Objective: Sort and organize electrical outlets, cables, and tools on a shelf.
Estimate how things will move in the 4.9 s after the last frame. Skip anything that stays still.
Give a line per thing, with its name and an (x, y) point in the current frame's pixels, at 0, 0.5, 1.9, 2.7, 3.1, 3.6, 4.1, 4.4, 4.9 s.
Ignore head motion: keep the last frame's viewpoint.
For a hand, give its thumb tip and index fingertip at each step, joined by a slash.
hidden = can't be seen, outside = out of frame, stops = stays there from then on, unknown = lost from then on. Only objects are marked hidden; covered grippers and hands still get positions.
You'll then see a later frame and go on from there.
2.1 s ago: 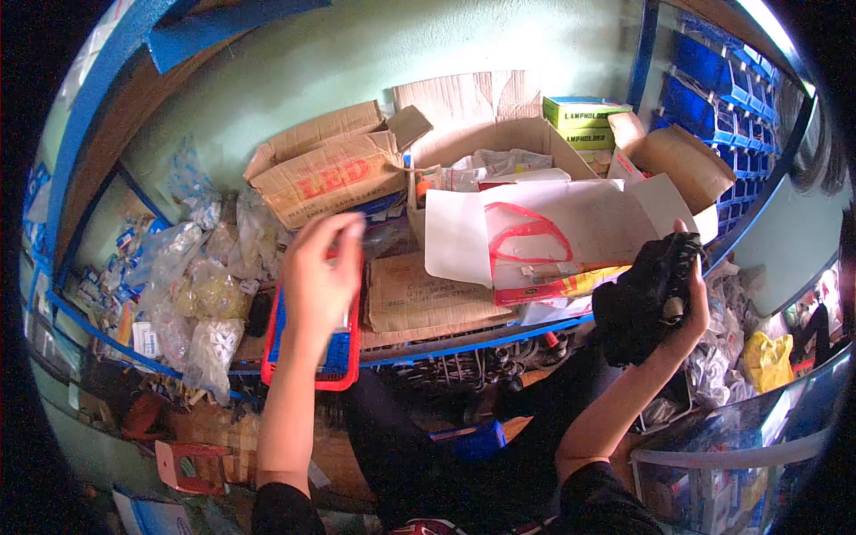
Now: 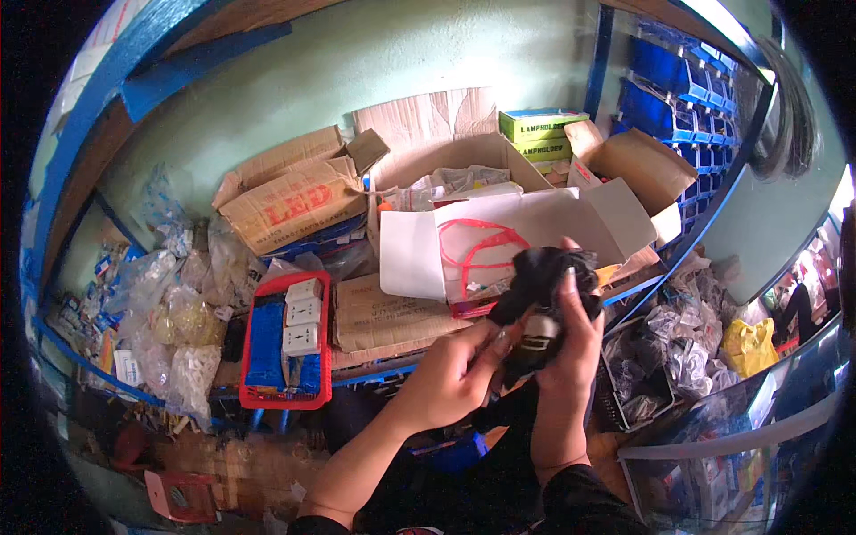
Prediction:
black patterned cloth: (542, 305) (508, 300) (471, 324) (453, 319) (456, 332) (535, 291) (568, 288) (614, 287) (629, 295)
orange-handled paintbrush: (502, 337) (490, 281) (397, 252) (363, 275) (302, 272) (262, 323) (274, 350) (274, 342) (274, 342)
left hand: (495, 339)/(502, 339) (459, 335)/(463, 300) (407, 275)/(412, 252) (406, 299)/(392, 275) (316, 273)/(311, 267) (271, 332)/(259, 322) (272, 301)/(270, 301) (483, 253)/(488, 239) (529, 268)/(526, 253)
right hand: (559, 276)/(554, 243) (505, 304)/(528, 257) (456, 304)/(453, 274) (451, 344)/(446, 274) (463, 340)/(454, 287) (550, 265)/(565, 234) (584, 260)/(599, 236) (668, 282)/(659, 242) (691, 289)/(678, 249)

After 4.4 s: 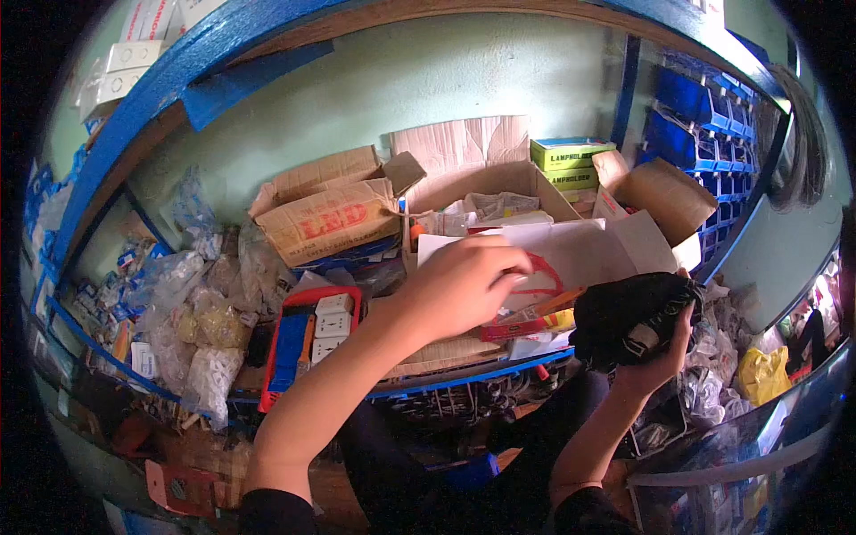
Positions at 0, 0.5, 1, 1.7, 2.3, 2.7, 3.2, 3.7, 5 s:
black patterned cloth: (634, 318) (647, 326) (629, 314) (497, 354) (477, 358) (486, 346) (497, 347) (479, 352) (491, 351)
orange-handled paintbrush: (551, 304) (563, 293) (518, 231) (458, 274) (363, 280) (477, 336) (478, 368) (460, 338) (468, 375)
left hand: (513, 282)/(519, 269) (554, 297)/(551, 283) (544, 217)/(539, 227) (480, 310)/(487, 285) (374, 292)/(390, 266) (460, 355)/(459, 358) (470, 380)/(460, 385) (453, 363)/(443, 353) (462, 402)/(447, 357)
right hand: (684, 314)/(678, 275) (706, 320)/(695, 282) (690, 314)/(677, 274) (478, 339)/(486, 308) (463, 346)/(472, 315) (490, 341)/(495, 295) (506, 321)/(509, 290) (485, 334)/(483, 305) (502, 322)/(505, 285)

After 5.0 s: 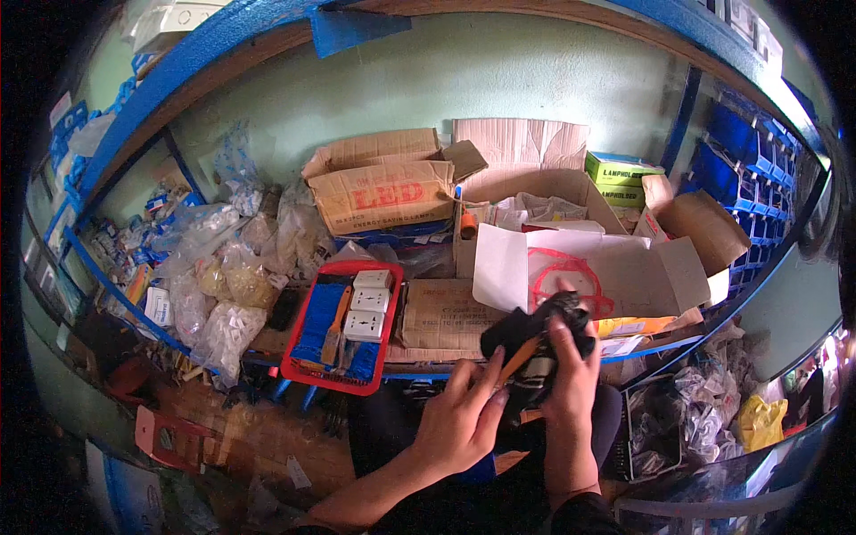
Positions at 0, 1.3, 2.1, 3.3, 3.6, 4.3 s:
black patterned cloth: (535, 348) (658, 340) (635, 350) (610, 362) (627, 366) (373, 402)
orange-handled paintbrush: (511, 368) (330, 312) (319, 325) stops
left hand: (499, 394)/(493, 347) (335, 311)/(320, 302) (513, 316)/(506, 296) (294, 362)/(307, 358) (290, 364)/(305, 357) (337, 400)/(344, 376)
right hand: (552, 321)/(558, 287) (711, 321)/(703, 290) (645, 314)/(637, 304) (630, 328)/(620, 314) (650, 336)/(645, 319) (430, 369)/(406, 359)

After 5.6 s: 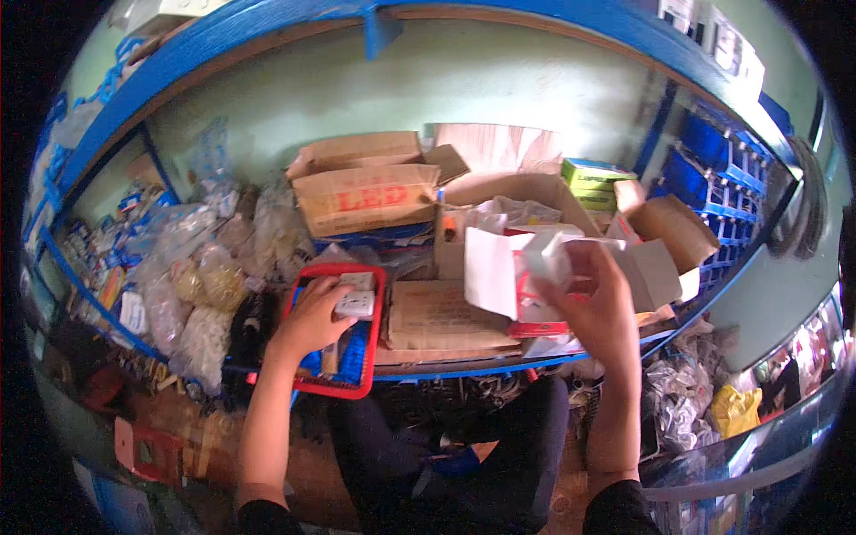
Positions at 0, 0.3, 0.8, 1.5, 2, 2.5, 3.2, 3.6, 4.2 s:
white electrical outlet: (548, 261) (621, 258) (606, 275) (609, 278) stops
white electrical outlet: (353, 304) (354, 307) (354, 305) (351, 308) (428, 364) (616, 266) (591, 278) stops
white electrical outlet: (356, 282) (356, 282) (356, 282) (356, 282) (356, 282) (353, 286) (355, 287) (356, 285) (453, 368)
left hand: (350, 320)/(348, 286) (350, 325)/(348, 294) (349, 324)/(347, 291) (344, 324)/(344, 290) (410, 387)/(421, 332) (339, 297)/(337, 268) (356, 303)/(345, 274) (355, 302)/(346, 271) (441, 389)/(439, 313)
right hand: (538, 285)/(561, 253) (612, 270)/(635, 259) (597, 279)/(616, 269) (559, 282)/(567, 276) (443, 400)/(441, 336) (620, 269)/(631, 253) (587, 287)/(602, 279) (587, 276)/(601, 268) (453, 407)/(450, 337)

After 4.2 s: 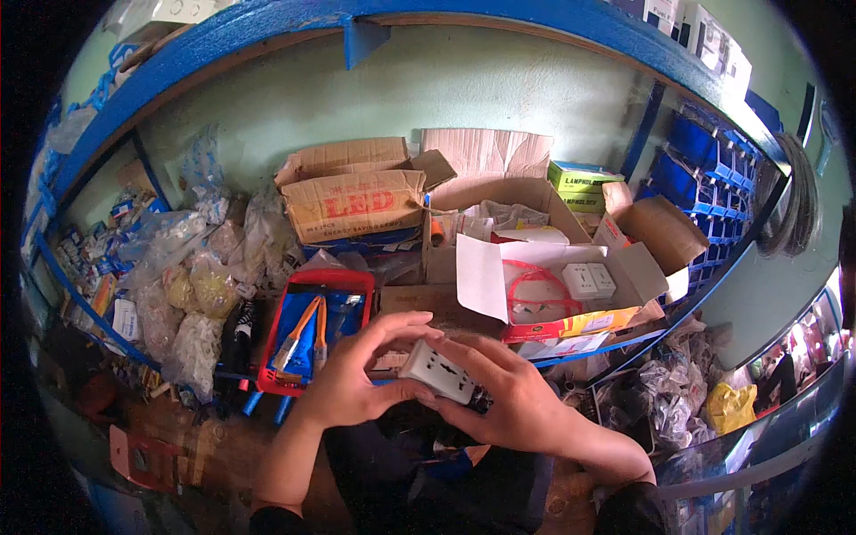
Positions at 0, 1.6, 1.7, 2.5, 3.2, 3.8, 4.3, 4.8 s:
orange-handled paintbrush: hidden (336, 351) (336, 351) (349, 338) (344, 355) (517, 359) (439, 362) (351, 380)
orange-handled paintbrush: (321, 334) (327, 319) (326, 321) (345, 334) (342, 351) (519, 352) (440, 355) (349, 374)
orange-handled paintbrush: (296, 334) (319, 358) (319, 360) (360, 328) (370, 352) (608, 264) (568, 288) (469, 312)
white electrical outlet: (439, 370) hidden hidden (407, 307) stops
open white box with red markings: (559, 288) (559, 288) (559, 288) (559, 288) (559, 288) (551, 294) (494, 302) (413, 320)
left hand: (427, 391)/(423, 316) (328, 323)/(313, 317) (333, 328)/(316, 322) (360, 358)/(359, 325) (370, 353)/(380, 342) (522, 353)/(518, 307) (427, 360)/(427, 354) (358, 377)/(343, 371)
right hand: (440, 409)/(434, 339) (515, 300)/(529, 287) (507, 307)/(520, 293) (392, 356)/(376, 321) (406, 347)/(392, 332) (620, 276)/(620, 267) (579, 294)/(580, 284) (488, 316)/(491, 304)

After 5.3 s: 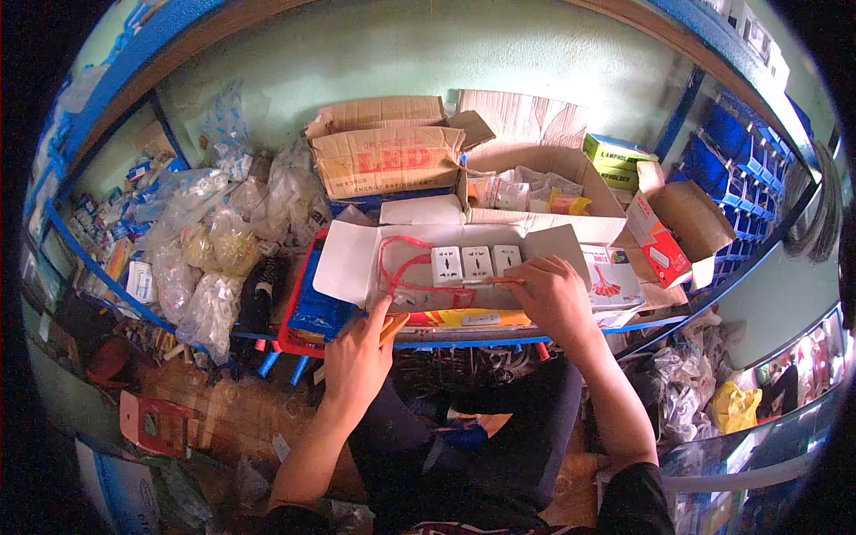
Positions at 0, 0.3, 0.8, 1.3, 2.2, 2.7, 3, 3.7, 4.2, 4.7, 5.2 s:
orange-handled paintbrush: (385, 334) (391, 338) (423, 376) (437, 391) (346, 345) (352, 342) (367, 364) (480, 285) (469, 297) (464, 298) (471, 296)
orange-handled paintbrush: (383, 329) (388, 331) (417, 369) (436, 382) (485, 291) (475, 294) (458, 297) stops
orange-handled paintbrush: (495, 281) (480, 288) (476, 294) (476, 294) hidden hidden hidden hidden hidden hidden hidden
left hand: (392, 331)/(383, 302) (398, 335)/(390, 301) (446, 377)/(414, 368) (461, 397)/(436, 386) (366, 336)/(359, 338) (365, 340)/(363, 335) (370, 380)/(386, 354) (328, 332)/(302, 298) (328, 324)/(298, 294) (341, 308)/(304, 286) (331, 307)/(301, 279)
right hand: (510, 282)/(513, 274) (497, 286)/(498, 282) (459, 365)/(458, 338) (462, 390)/(462, 381) (527, 271)/(532, 287) (513, 282)/(525, 284) (459, 381)/(453, 346) (523, 283)/(520, 280) (503, 285)/(510, 280) (469, 292)/(486, 288) (495, 296)/(499, 289)

